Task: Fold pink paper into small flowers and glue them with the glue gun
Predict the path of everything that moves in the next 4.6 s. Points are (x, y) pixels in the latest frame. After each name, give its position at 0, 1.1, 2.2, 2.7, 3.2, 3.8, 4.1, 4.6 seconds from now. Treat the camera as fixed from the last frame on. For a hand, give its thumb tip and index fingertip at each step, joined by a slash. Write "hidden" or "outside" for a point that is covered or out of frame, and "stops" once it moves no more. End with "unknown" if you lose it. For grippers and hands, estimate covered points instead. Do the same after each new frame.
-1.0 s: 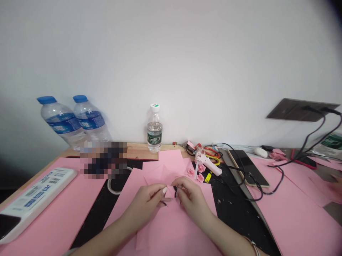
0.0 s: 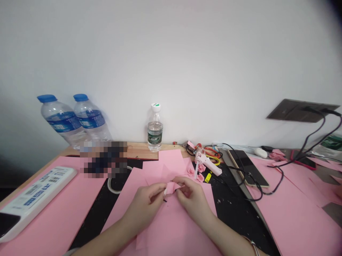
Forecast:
small folded pink paper: (171, 188) (169, 193) (168, 191) (170, 198) (170, 199) (171, 192) (170, 192) (169, 189)
left hand: (167, 193)/(174, 194) (174, 192)/(175, 196) (172, 191)/(174, 189) (174, 198)/(174, 198) (176, 200)/(173, 202) (170, 191)/(167, 187) (165, 189)/(167, 189) (165, 190)/(171, 186)
right hand: (179, 192)/(172, 183) (178, 196)/(173, 196) (178, 186)/(174, 190) (175, 190)/(179, 201) (174, 191)/(181, 203) (175, 185)/(181, 198) (171, 187)/(176, 201) (170, 189)/(170, 198)

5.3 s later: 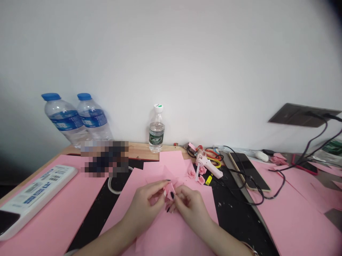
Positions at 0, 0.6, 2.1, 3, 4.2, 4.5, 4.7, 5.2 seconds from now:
small folded pink paper: (169, 191) (169, 191) (171, 191) (171, 195) (171, 200) stops
left hand: (165, 195)/(172, 183) (162, 193)/(171, 182) (169, 185)/(166, 202) (175, 195)/(173, 210) (177, 206)/(175, 218) (176, 200)/(174, 214) (176, 199)/(174, 216) (177, 204)/(174, 213)
right hand: (170, 194)/(173, 201) (170, 195)/(173, 202) (175, 185)/(178, 196) (176, 189)/(178, 198) (170, 195)/(177, 205) (172, 191)/(177, 202) stops

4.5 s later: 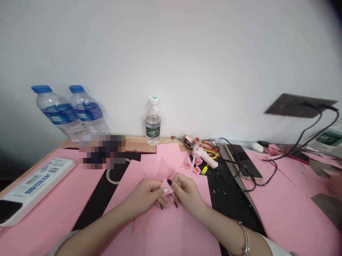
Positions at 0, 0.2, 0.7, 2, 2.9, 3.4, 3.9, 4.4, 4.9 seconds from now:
small folded pink paper: (167, 188) (166, 188) (166, 188) (170, 185) (167, 181) (167, 181) (167, 184) (164, 185) (163, 184)
left hand: (172, 188)/(170, 200) (172, 187)/(169, 202) (173, 191)/(170, 200) (166, 196)/(160, 201) (165, 181)/(168, 187) (167, 180)/(170, 187) (174, 184)/(176, 189) (167, 178)/(171, 185) (168, 179)/(173, 181)
right hand: (168, 180)/(173, 189) (169, 179)/(174, 189) (168, 180)/(173, 188) (169, 185)/(176, 194) (170, 184)/(169, 179) (175, 186)/(166, 176) (176, 182)/(168, 179) (175, 189)/(165, 181) (175, 193)/(163, 180)

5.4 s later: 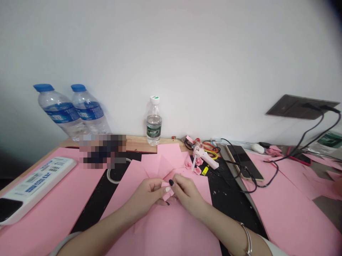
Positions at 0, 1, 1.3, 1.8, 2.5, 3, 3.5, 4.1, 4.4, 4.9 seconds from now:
small folded pink paper: (167, 191) (168, 194) (168, 194) (168, 193) (168, 192) (168, 191) (167, 180) (168, 183) (167, 184) (166, 185)
left hand: (175, 187)/(172, 195) (174, 187)/(174, 197) (172, 187)/(174, 197) (173, 187)/(175, 195) (173, 190)/(175, 196) (174, 189)/(173, 196) (162, 179)/(167, 176) (165, 184)/(171, 176) (163, 184)/(169, 175) (164, 184)/(172, 179)
right hand: (172, 181)/(178, 192) (171, 183)/(178, 195) (173, 183)/(177, 196) (170, 184)/(178, 196) (172, 181)/(177, 195) (172, 182)/(178, 194) (172, 180)/(173, 189) (173, 189)/(176, 197) (172, 188)/(174, 196) (171, 190)/(170, 197)

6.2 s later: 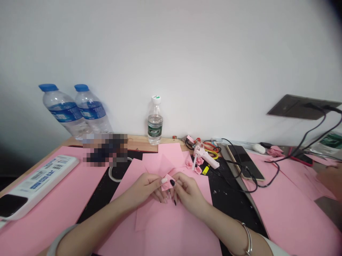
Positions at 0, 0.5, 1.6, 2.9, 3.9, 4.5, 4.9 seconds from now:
left hand: (168, 177)/(167, 196) (169, 180)/(168, 193) (169, 179)/(166, 192) (169, 180)/(165, 192) (170, 182)/(168, 196) (170, 180)/(168, 189) (169, 179)/(166, 174)
right hand: (171, 181)/(171, 188) (171, 180)/(170, 185) (167, 185)/(168, 183) (167, 186)/(176, 189) (171, 179)/(175, 192) (170, 186)/(168, 175) (169, 187)/(166, 172)

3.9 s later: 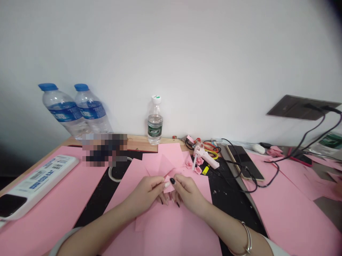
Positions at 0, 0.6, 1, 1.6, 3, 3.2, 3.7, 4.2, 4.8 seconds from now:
left hand: (170, 182)/(168, 196) (170, 180)/(168, 189) (169, 179)/(166, 174) (169, 180)/(171, 173) (174, 187)/(173, 184) (174, 187)/(171, 186) (173, 184)/(168, 187) (174, 183)/(168, 188) (174, 185)/(170, 189)
right hand: (171, 179)/(175, 191) (170, 186)/(168, 175) (169, 186)/(166, 172) (173, 182)/(165, 172) (176, 179)/(177, 185) (174, 182)/(176, 187) (174, 180)/(175, 183) (172, 180)/(174, 189) (172, 179)/(178, 191)

